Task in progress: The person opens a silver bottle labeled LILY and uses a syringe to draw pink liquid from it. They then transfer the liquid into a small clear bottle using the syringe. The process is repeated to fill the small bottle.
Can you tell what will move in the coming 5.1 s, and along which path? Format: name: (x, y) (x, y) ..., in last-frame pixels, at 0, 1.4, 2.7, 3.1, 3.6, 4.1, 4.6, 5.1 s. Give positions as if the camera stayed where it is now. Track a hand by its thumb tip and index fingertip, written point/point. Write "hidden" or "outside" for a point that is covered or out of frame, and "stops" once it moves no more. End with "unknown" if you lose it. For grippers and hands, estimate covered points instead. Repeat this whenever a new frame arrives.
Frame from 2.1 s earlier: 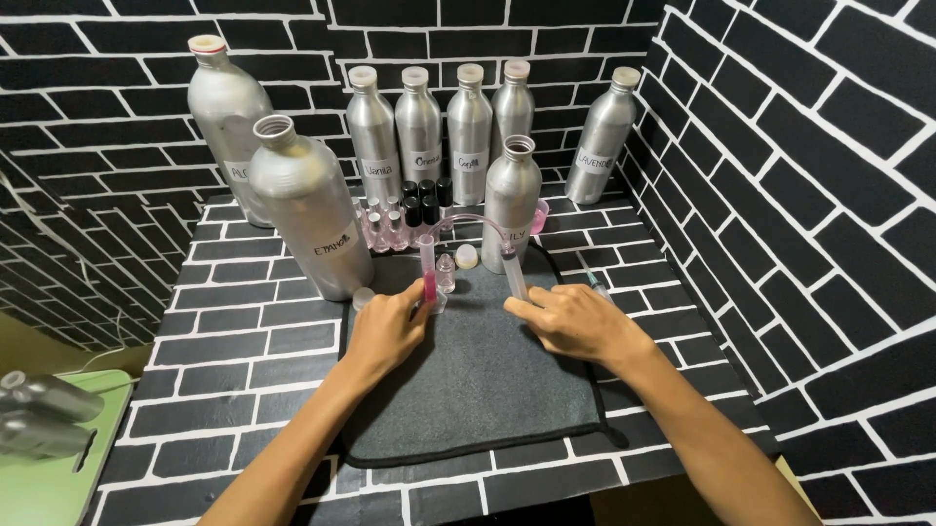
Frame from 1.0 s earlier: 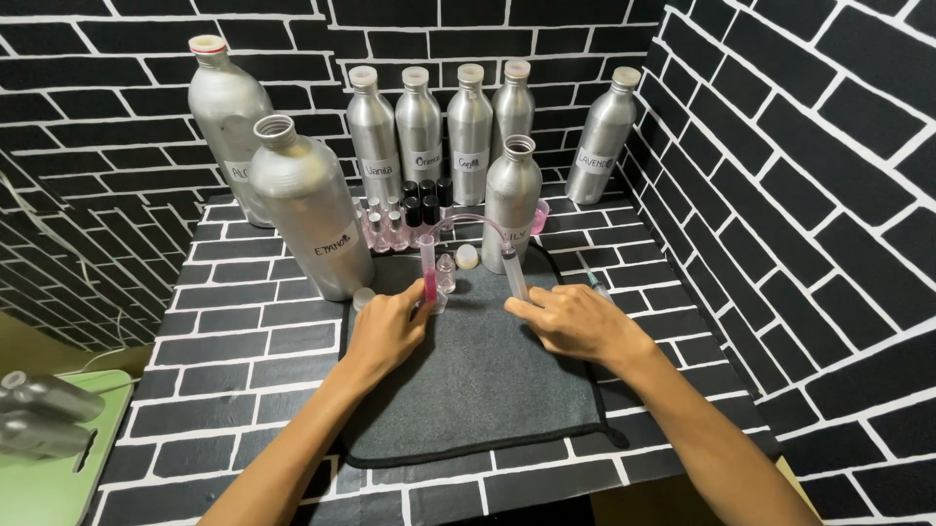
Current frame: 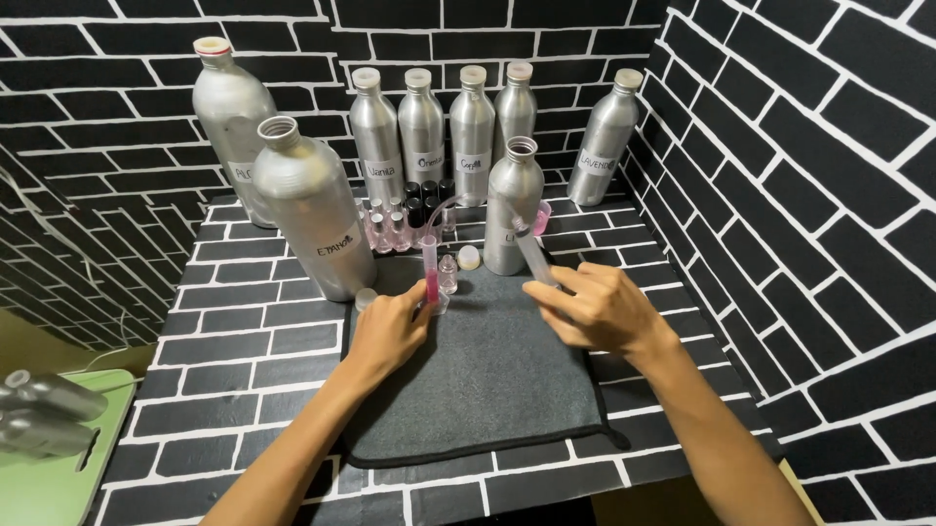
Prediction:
plastic syringe with clear tubing: (534, 257) (547, 265) (561, 335) (562, 341) (564, 351) stops
plastic graduated cylinder: (431, 273) (431, 273) (434, 279) (474, 292) (491, 287) (515, 277) (519, 280) (525, 272)
left hand: (429, 307)/(432, 297) (428, 309)/(432, 298) (438, 320)/(440, 304) (470, 330)/(475, 315) (468, 326)/(459, 292) (453, 306)/(450, 272) (458, 292)/(441, 271) (456, 285)/(449, 270)
right hand: (544, 302)/(525, 290) (521, 319)/(514, 293) (532, 339)/(551, 327) (489, 317)/(482, 279) (496, 289)/(497, 279) (507, 277)/(515, 264) (513, 278)/(519, 261) (522, 271)/(514, 246)

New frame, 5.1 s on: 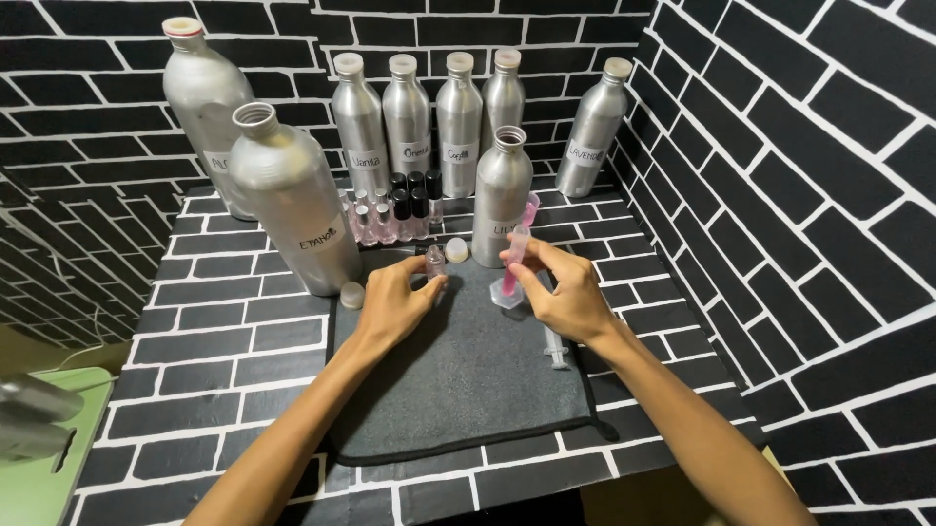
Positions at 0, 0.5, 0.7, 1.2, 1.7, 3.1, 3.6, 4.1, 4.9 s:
small clear glass bottle: (436, 264) (452, 294) stops
left hand: (443, 279)/(436, 263) (461, 305)/(448, 288) (470, 309)/(458, 289) (466, 306)/(459, 286) stops
right hand: (511, 265)/(503, 239) (506, 270)/(497, 251) (510, 269)/(495, 255) (516, 271)/(496, 256) (524, 270)/(497, 254) stops

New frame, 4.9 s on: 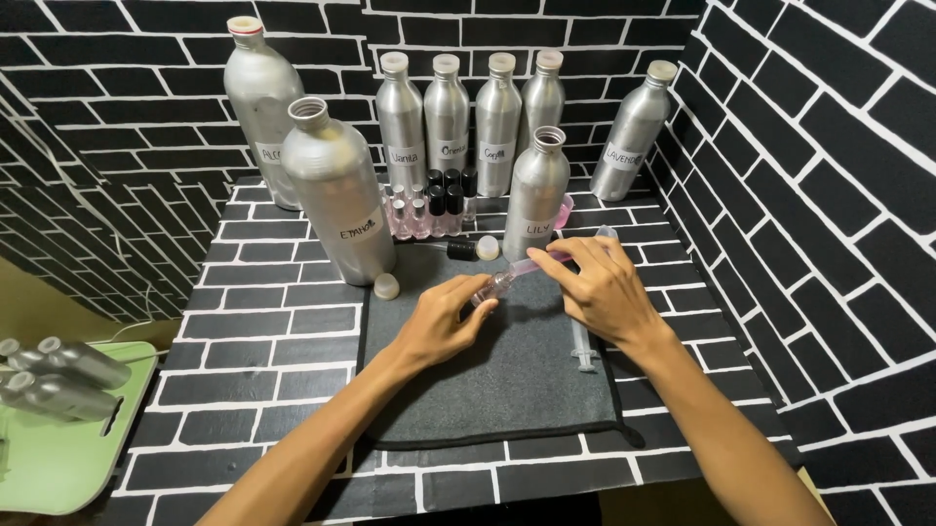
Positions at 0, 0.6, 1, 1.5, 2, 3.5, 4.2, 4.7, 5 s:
plastic graduated cylinder: (553, 256) (554, 255) (553, 256) (554, 255) (555, 254) (562, 247) (533, 252) (521, 255) (521, 252)
right hand: (565, 272)/(535, 251) (565, 271)/(535, 251) (565, 272)/(535, 250) (568, 272)/(534, 250) (566, 275)/(535, 251) (561, 262)/(538, 247) (527, 258)/(539, 239) (513, 262)/(523, 240) (515, 264)/(528, 243)

